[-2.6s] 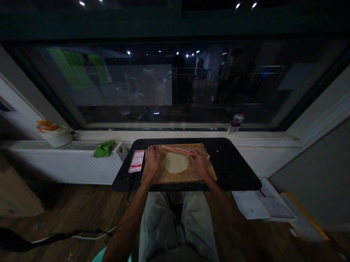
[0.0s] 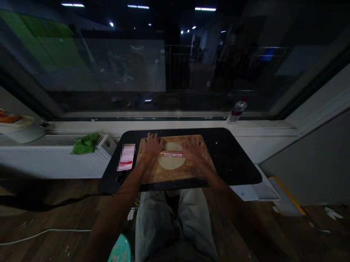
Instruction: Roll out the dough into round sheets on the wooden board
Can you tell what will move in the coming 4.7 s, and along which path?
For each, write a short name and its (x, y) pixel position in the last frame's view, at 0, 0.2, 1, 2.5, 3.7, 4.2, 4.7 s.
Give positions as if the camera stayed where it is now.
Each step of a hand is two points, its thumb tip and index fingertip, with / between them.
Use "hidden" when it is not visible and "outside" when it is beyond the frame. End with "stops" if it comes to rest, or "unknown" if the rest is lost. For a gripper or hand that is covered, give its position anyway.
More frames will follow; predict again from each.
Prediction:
right hand: (183, 142)/(186, 136) (184, 148)/(187, 140) (185, 138)/(188, 131) (187, 143)/(190, 134) (178, 128)/(178, 125) (186, 142)/(187, 133) (182, 160)/(188, 152)

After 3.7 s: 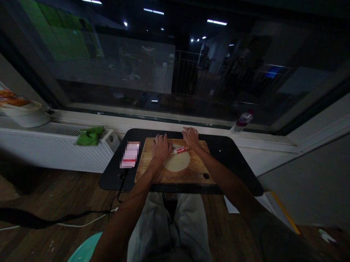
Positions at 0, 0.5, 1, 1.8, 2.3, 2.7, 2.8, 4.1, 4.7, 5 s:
wooden rolling pin with red label: (177, 151) (179, 154) (177, 159) (179, 153) (179, 153) (178, 157) (177, 157) (191, 142) stops
left hand: (169, 142)/(166, 135) (170, 141)/(164, 136) (170, 144)/(166, 137) (173, 143)/(168, 137) (173, 143)/(168, 137) (172, 144)/(168, 138) (171, 144)/(170, 138) (179, 164)/(181, 160) stops
right hand: (184, 131)/(183, 128) (190, 146)/(192, 137) (185, 163)/(191, 156) (186, 139)/(188, 135) (188, 144)/(192, 137) (186, 156)/(192, 148) (184, 160)/(190, 150) (196, 150)/(195, 141) stops

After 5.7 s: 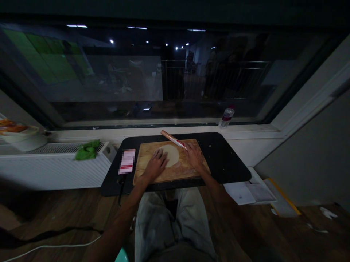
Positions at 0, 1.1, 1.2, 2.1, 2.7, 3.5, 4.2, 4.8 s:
wooden rolling pin with red label: (178, 143) (171, 155) (171, 158) (172, 161) (172, 166) (172, 159) stops
left hand: (167, 159)/(168, 153) (158, 154)/(159, 148) (158, 156)/(159, 151) (161, 154)/(160, 148) (161, 162)/(160, 156) (162, 151)/(161, 147) (161, 147)/(158, 145) (162, 147)/(159, 146)
right hand: (186, 150)/(183, 142) (182, 149)/(184, 142) (182, 152)/(185, 147) (181, 154)/(183, 147) (182, 160)/(185, 154) (179, 148)/(181, 142) (176, 142)/(179, 138) (179, 146)/(182, 140)

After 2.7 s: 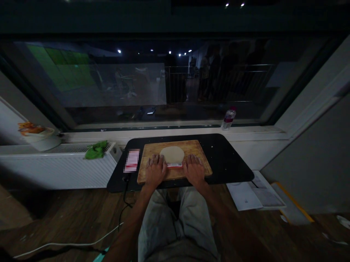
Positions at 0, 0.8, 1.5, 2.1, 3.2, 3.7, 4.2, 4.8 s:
wooden rolling pin with red label: (174, 166) (175, 160) (174, 157) (175, 158) (174, 155) (173, 155) stops
left hand: (164, 163)/(163, 156) (165, 152)/(164, 148) (164, 148)/(161, 146) stops
right hand: (184, 161)/(187, 155) (181, 149)/(183, 144) (179, 143)/(182, 140) (182, 148)/(185, 142) unknown

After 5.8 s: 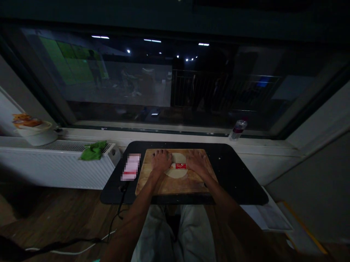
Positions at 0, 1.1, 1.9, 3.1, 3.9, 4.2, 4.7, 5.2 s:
wooden rolling pin with red label: (178, 166) (174, 173) (175, 169) (175, 168) (175, 165) (175, 162) (175, 159) (176, 163)
left hand: (170, 154)/(166, 153) (173, 154)/(171, 152) (166, 164)/(166, 159) (165, 159)/(161, 156) (167, 150)/(163, 147) (166, 144)/(164, 144) (165, 144)/(164, 145) (167, 154)/(167, 153)
right hand: (188, 157)/(188, 150) (175, 185)/(182, 171) (184, 158)/(187, 151) (181, 157)/(183, 149) (183, 156)/(185, 154) (186, 148)/(186, 149) (184, 144)/(185, 144) (184, 154)/(183, 149)

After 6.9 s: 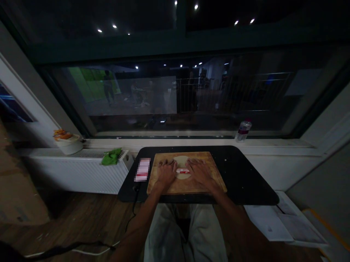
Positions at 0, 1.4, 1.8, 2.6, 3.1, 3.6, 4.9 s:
wooden rolling pin with red label: (183, 171) (184, 176) (183, 172) (181, 161) (180, 161) (180, 160) (180, 169)
left hand: (175, 167)/(177, 164) (176, 173)/(177, 171) (177, 167)/(178, 166) (173, 145)/(173, 148) (174, 144)/(174, 146) (174, 142)/(173, 145) (172, 161)/(171, 159)
right hand: (187, 165)/(186, 162) (186, 173)/(185, 169) (185, 166)/(184, 163) (185, 143)/(185, 145) (186, 141)/(186, 145) (186, 140)/(186, 143) (186, 161)/(188, 154)

